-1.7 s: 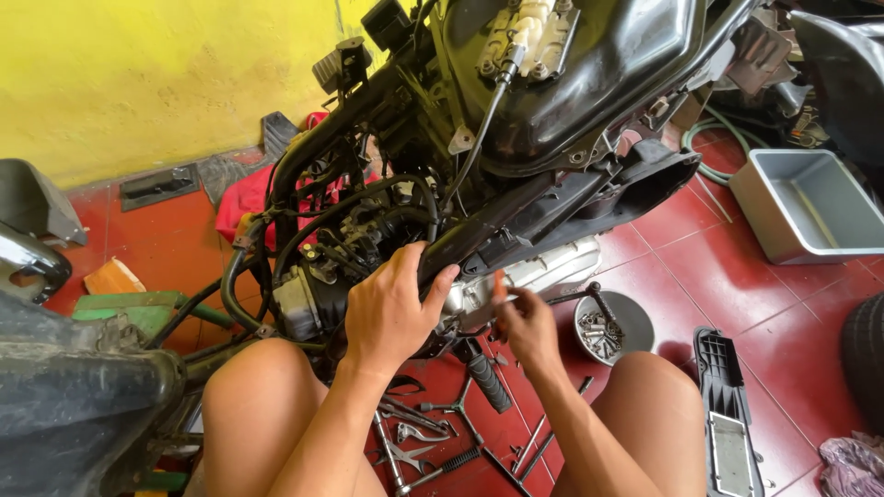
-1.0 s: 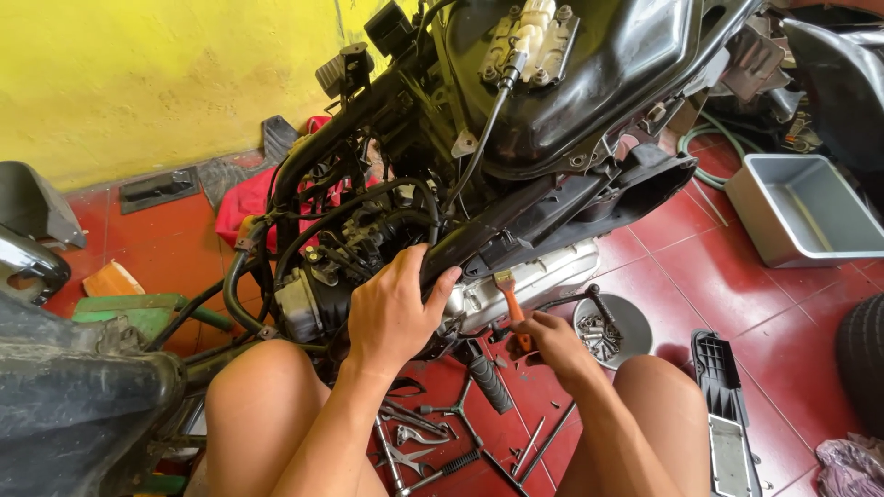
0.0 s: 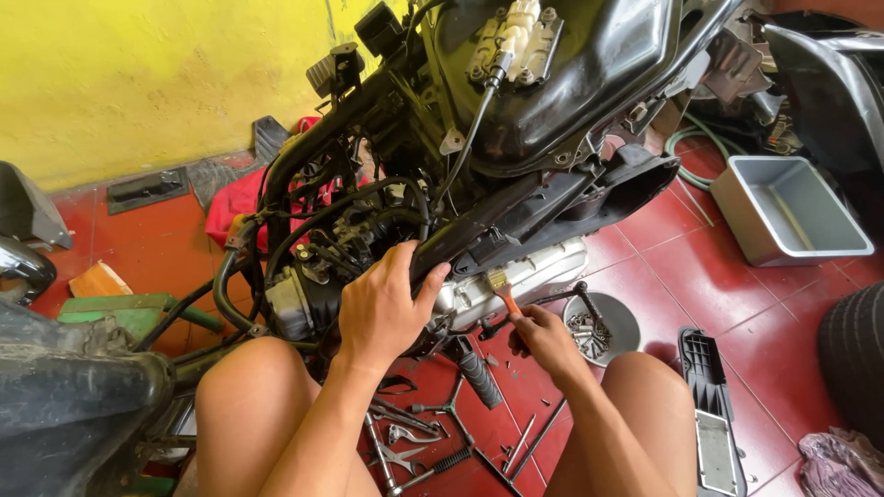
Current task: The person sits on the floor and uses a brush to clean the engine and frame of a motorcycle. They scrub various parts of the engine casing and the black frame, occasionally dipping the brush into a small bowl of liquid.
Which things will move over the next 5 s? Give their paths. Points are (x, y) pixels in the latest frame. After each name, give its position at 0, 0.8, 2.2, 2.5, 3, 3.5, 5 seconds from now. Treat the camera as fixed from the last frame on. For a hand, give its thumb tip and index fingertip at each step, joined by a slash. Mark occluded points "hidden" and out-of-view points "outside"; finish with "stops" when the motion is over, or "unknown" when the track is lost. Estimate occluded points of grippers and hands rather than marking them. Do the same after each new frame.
small brush with orange handle: (511, 305) (523, 294) (549, 292) (548, 290) (543, 287) (568, 279) (496, 313)
right hand: (515, 316)/(510, 322) (536, 302)/(525, 314) (551, 304)/(546, 295) (549, 302)/(548, 302) (547, 295)/(538, 290) (571, 293)/(563, 291) (501, 322)/(490, 333)

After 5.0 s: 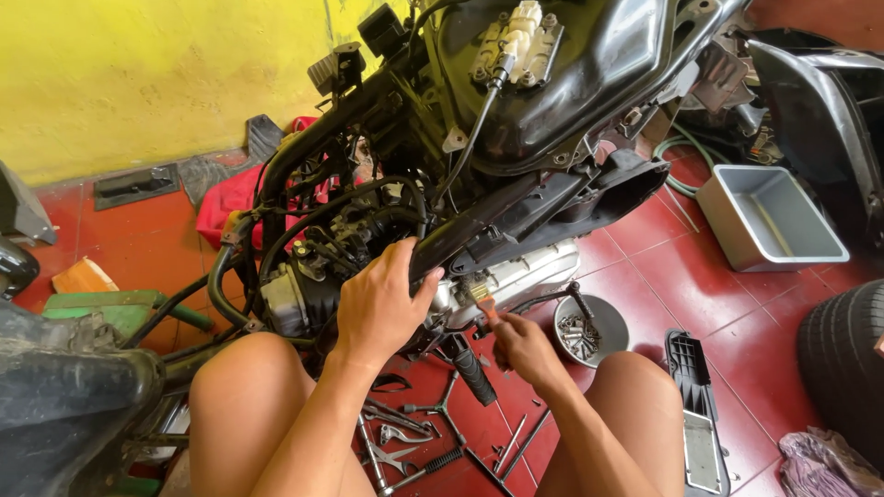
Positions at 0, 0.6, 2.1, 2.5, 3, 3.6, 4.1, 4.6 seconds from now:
small brush with orange handle: (490, 313) (485, 312) (506, 338) (489, 339) (553, 294) (547, 294) (506, 323) (491, 335)
right hand: (495, 322)/(484, 333) (489, 323)/(479, 334) (516, 343)/(514, 360) (493, 340)/(492, 359) (555, 314)/(553, 299) (542, 309)/(541, 299) (517, 344)/(499, 320) (502, 355)/(490, 330)

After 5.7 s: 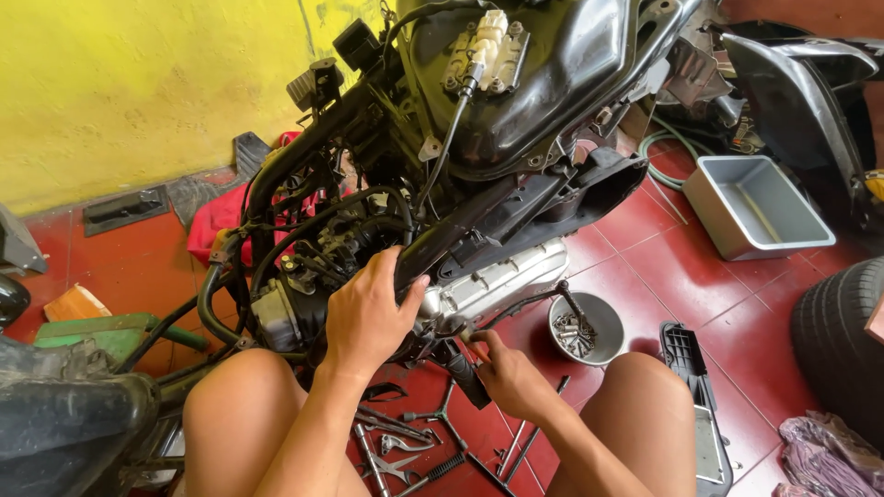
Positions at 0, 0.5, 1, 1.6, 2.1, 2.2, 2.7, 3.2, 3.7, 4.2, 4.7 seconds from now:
small brush with orange handle: (471, 351) (493, 345) (511, 341) (503, 348) (543, 325) (548, 321) (574, 294) (581, 290) (579, 277) (589, 276) (572, 283)
right hand: (489, 368)/(475, 342) (477, 405)/(468, 394) (508, 349)/(507, 328) (508, 359)/(496, 337) (541, 334)/(549, 315) (546, 331)/(554, 313) (582, 304)/(580, 286) (583, 295)/(586, 280) (582, 281)/(576, 269) (590, 280)/(585, 275) (575, 287)/(571, 281)

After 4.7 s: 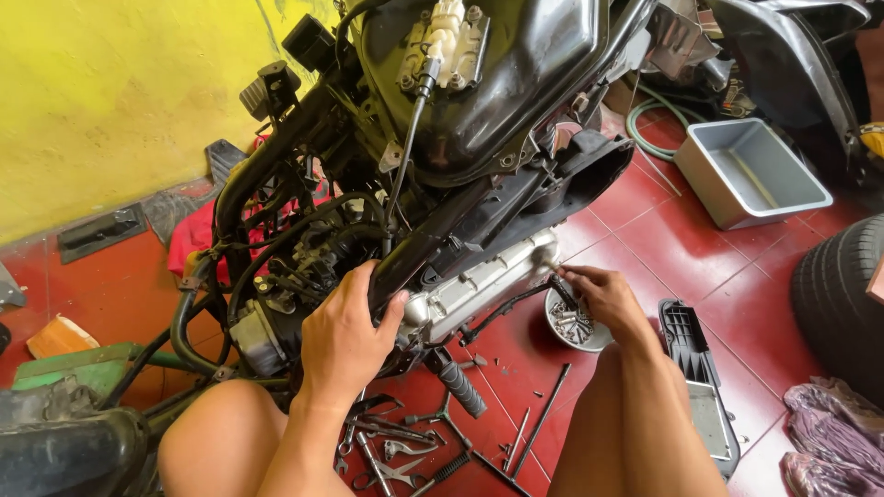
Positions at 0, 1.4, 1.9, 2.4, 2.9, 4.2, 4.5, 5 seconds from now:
small brush with orange handle: (565, 275) (554, 250) (562, 248) (529, 263) (520, 270) (455, 325) (478, 302) (488, 298)
right hand: (568, 279)/(564, 273) (550, 254)/(549, 242) (562, 253)/(559, 248) (530, 269)/(526, 257) (522, 280)/(523, 268) (465, 336)/(457, 329) (477, 312)/(471, 300) (492, 310)/(492, 297)

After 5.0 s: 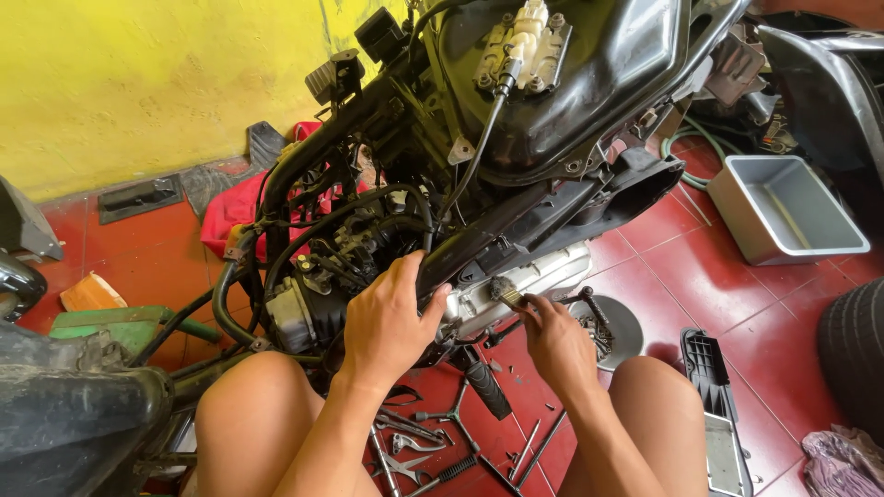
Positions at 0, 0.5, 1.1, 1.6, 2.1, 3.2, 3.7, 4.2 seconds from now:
small brush with orange handle: (521, 305) (521, 306) (534, 290) (492, 334) (499, 320) (519, 301) (500, 320) (522, 307)
right hand: (524, 317)/(525, 304) (525, 313)/(526, 301) (540, 301)/(540, 289) (502, 347)/(489, 330) (507, 333)/(495, 321) (522, 309)/(517, 296) (505, 332)/(494, 315) (527, 316)/(522, 302)

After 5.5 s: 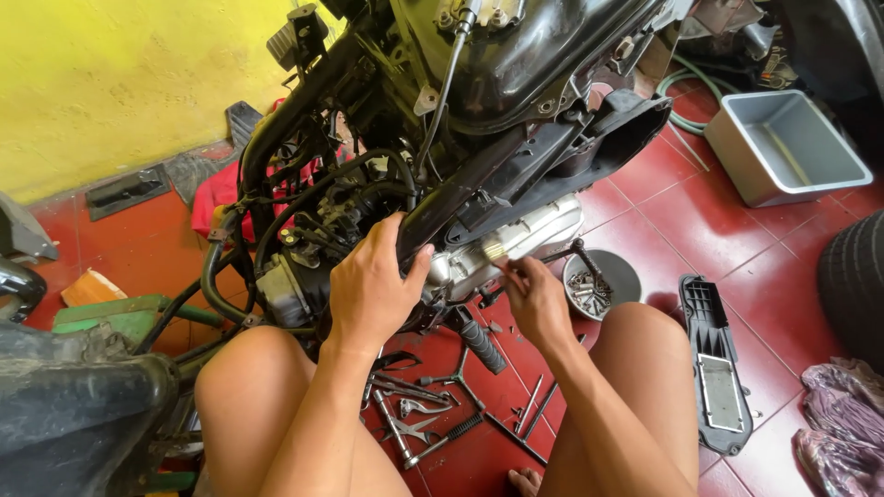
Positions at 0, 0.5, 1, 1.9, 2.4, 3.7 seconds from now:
small brush with orange handle: (504, 265) (503, 253) (508, 241) (548, 257) (541, 234) (536, 155)
right hand: (497, 278)/(506, 266) (498, 264)/(503, 254) (509, 254)/(511, 246) (555, 275)/(552, 261) (548, 251)/(546, 239) (539, 168)/(538, 150)

